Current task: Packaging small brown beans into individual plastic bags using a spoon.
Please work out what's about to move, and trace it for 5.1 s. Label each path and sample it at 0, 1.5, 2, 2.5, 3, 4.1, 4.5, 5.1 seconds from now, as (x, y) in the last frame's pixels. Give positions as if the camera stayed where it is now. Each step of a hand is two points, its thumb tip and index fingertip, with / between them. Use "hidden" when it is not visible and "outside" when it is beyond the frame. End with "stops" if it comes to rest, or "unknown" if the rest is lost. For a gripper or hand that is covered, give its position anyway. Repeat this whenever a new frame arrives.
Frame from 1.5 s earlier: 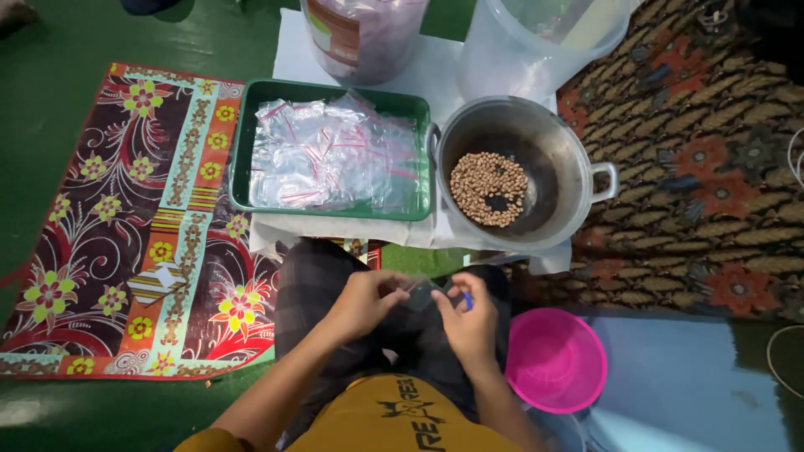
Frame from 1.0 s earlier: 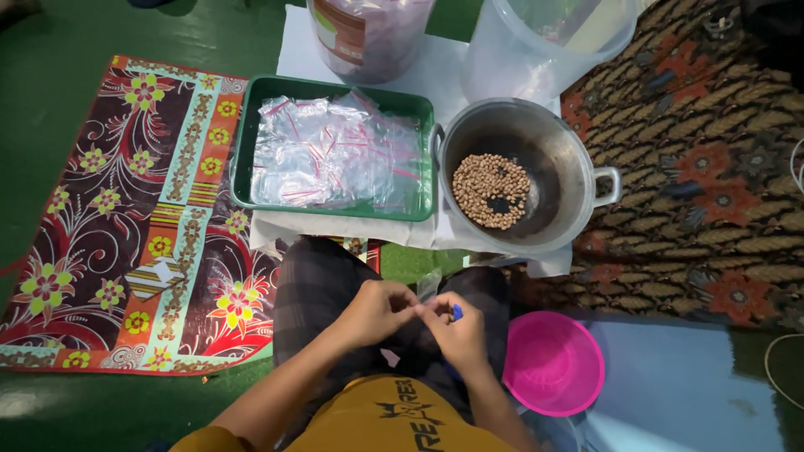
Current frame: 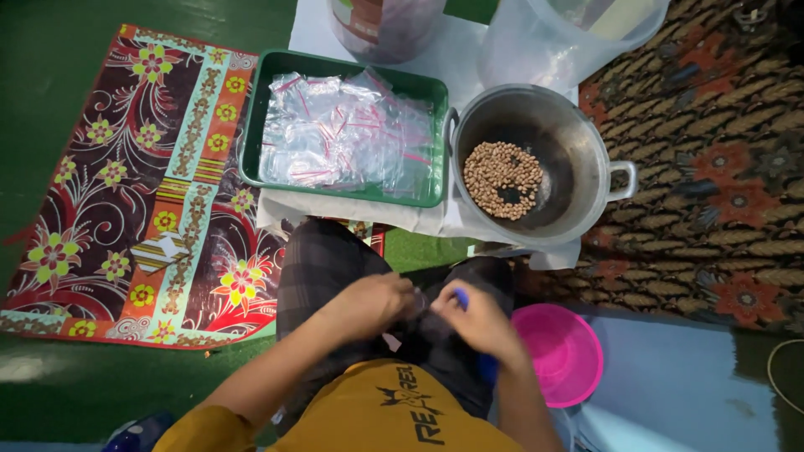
blue plastic spoon: (467, 308) (547, 219) (556, 217) (559, 217) (491, 246) (501, 295) (469, 304) (459, 305)
small clear zip bag: (417, 305) (404, 292) (406, 294) (405, 283) (404, 247) (428, 286) (428, 291) (425, 300)
left hand: (404, 311)/(401, 309) (397, 303)/(395, 298) (399, 300)/(396, 297) (397, 291)/(395, 288) (398, 255)/(391, 234) (427, 283)/(425, 278) (423, 293)/(431, 283) (420, 299)/(419, 298)
right hand: (445, 308)/(440, 307) (581, 246)/(564, 235) (588, 250)/(576, 237) (595, 253)/(582, 240) (551, 287)/(534, 272) (470, 297)/(484, 277) (440, 297)/(441, 294) (433, 298)/(434, 300)

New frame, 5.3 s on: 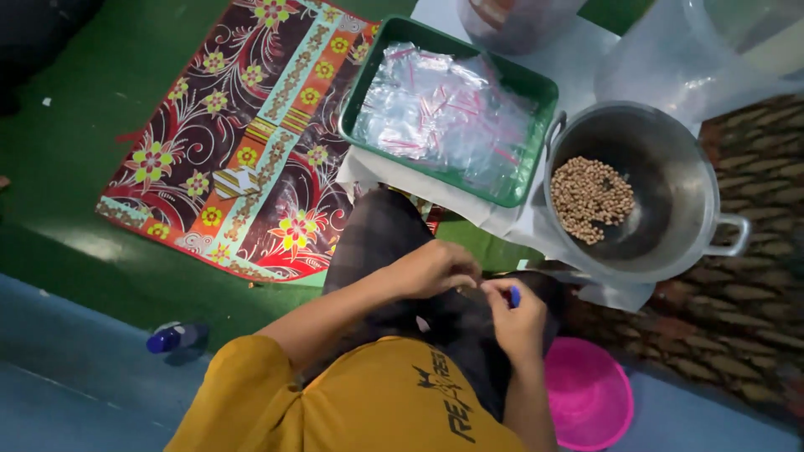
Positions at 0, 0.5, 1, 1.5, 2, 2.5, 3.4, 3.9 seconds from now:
blue plastic spoon: (515, 298) (657, 346) (606, 362) (569, 374) (594, 363) (583, 369) (517, 317) (504, 308)
small clear zip bag: hidden hidden hidden hidden hidden hidden (483, 276) (480, 300)
left hand: (474, 290)/(473, 281) (421, 446)/(529, 408) (607, 440)/(638, 408) (457, 247)/(445, 245) (416, 144)/(420, 135) (429, 136)/(434, 114) (468, 282)/(476, 274) (473, 316)/(466, 300)
right hand: (484, 289)/(486, 288) outside (697, 91)/(715, 97) (510, 337)/(530, 356) (515, 358)/(530, 362) (514, 355)/(526, 360) (480, 322)/(498, 274) (467, 312)/(476, 296)

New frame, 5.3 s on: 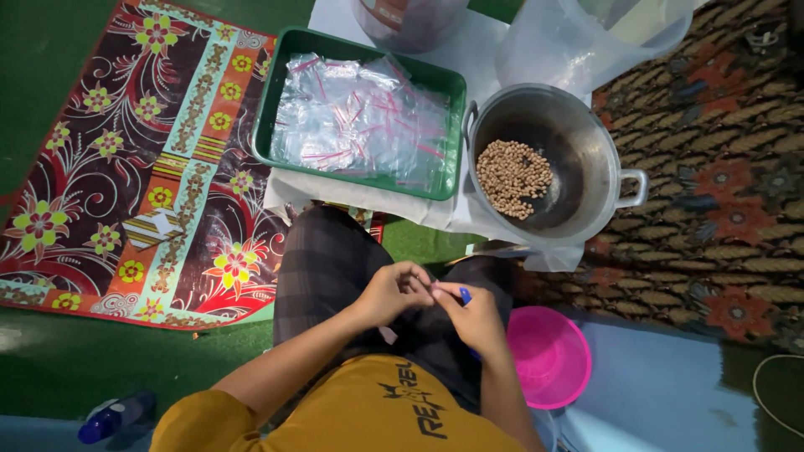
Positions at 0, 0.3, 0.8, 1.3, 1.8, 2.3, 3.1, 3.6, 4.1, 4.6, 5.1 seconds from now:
blue plastic spoon: (466, 296) (500, 335) (496, 305) (577, 227) (559, 216) (590, 211) (588, 212) (566, 202) (612, 312) (519, 281) (508, 288)
small clear zip bag: (431, 288) (432, 294) (412, 293) (405, 288) (416, 275) (511, 162) (510, 175) (515, 177) (519, 214) (487, 268) (468, 272)
left hand: (430, 303)/(427, 283) (414, 309)/(429, 304) (402, 299)/(402, 295) (405, 292)/(403, 285) (410, 285)/(413, 278) (503, 168)/(513, 164) (500, 176)/(508, 166) (507, 178)/(513, 159) (518, 228)/(521, 215) (485, 273)/(478, 271) (463, 277)/(464, 273)
right hand: (434, 293)/(433, 291) (440, 306)/(445, 315) (548, 295)/(507, 280) (571, 244)/(577, 229) (587, 242)/(578, 231) (605, 243)/(602, 229) (606, 247)/(605, 232) (559, 249)/(572, 233) (533, 268)/(541, 255) (486, 276)/(492, 261) (473, 278)/(476, 274)

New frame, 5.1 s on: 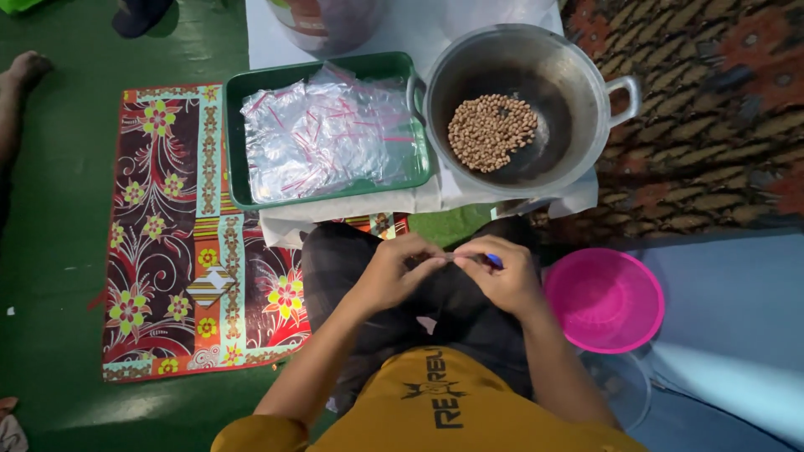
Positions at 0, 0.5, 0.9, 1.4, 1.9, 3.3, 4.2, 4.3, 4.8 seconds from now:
blue plastic spoon: (495, 261) (485, 267) (490, 270) (544, 282) (538, 279) stops
small clear zip bag: (448, 257) (448, 264) (448, 270) (409, 258) hidden hidden hidden hidden hidden
left hand: (444, 264)/(444, 260) (443, 268)/(443, 263) (438, 271)/(440, 268) (411, 264)/(398, 265) outside/(318, 1) (297, 81)/(297, 83) (348, 106)/(346, 59) (354, 145)/(343, 132) (332, 120)/(329, 125)
right hand: (457, 262)/(457, 257) (454, 264)/(455, 263) (456, 271)/(455, 271) (489, 252)/(498, 249) (495, 241)/(501, 242) stops

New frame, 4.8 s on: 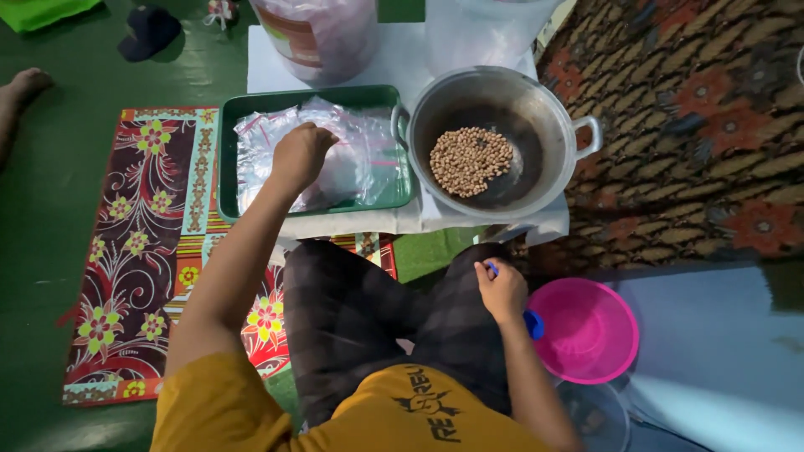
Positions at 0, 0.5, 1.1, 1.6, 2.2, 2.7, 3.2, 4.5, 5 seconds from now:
blue plastic spoon: (519, 305) (522, 308) (512, 323) (431, 294) (445, 300) (477, 322) (530, 242) (511, 192) (513, 190)
small clear zip bag: hidden (308, 142) (338, 214) (400, 298) (406, 304) (405, 324) (393, 321) (392, 312) (392, 311)
left hand: (334, 140)/(331, 145) (307, 132)/(313, 135) (339, 218)/(342, 210) (395, 305)/(396, 299) (395, 307)/(394, 299) (393, 339)/(392, 335) (380, 327)/(380, 324) (390, 321)/(382, 320) (391, 323)/(384, 320)
right hand: (475, 267)/(484, 267) (478, 269)/(487, 270) (455, 292)/(465, 290) (403, 299)/(406, 297) (419, 307)/(424, 309) (430, 333)/(434, 329) (617, 242)/(580, 237) (550, 218)/(542, 207) (551, 218)/(544, 206)

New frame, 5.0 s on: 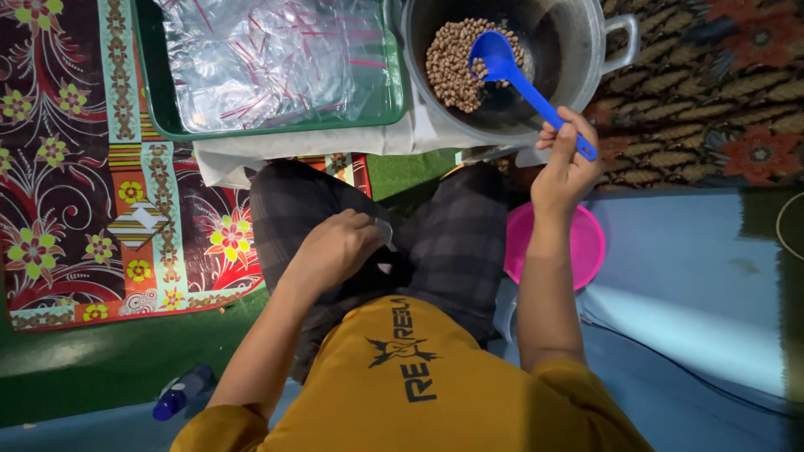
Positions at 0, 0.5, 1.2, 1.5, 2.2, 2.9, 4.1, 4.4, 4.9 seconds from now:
blue plastic spoon: (528, 90) (529, 91) (534, 95) (536, 94) (538, 95) (465, 142) (431, 220) (436, 222) (430, 231)
small clear zip bag: (383, 232) (382, 233) (381, 234) (381, 233) (380, 233) (364, 163) (393, 227) (393, 225) (390, 238)
left hand: (382, 245)/(375, 242) (380, 245)/(372, 243) (380, 246)/(371, 242) (380, 244)/(370, 242) (380, 245)/(370, 243) (357, 171)/(343, 145) (388, 238)/(389, 216) (382, 234)/(381, 232) (382, 244)/(380, 242)
right hand: (571, 126)/(561, 110) (572, 124)/(563, 111) (575, 129)/(566, 115) (577, 130)/(568, 115) (580, 130)/(570, 116) (537, 179)/(524, 164) (401, 223)/(401, 220) (400, 226)/(404, 221) (396, 232)/(396, 232)

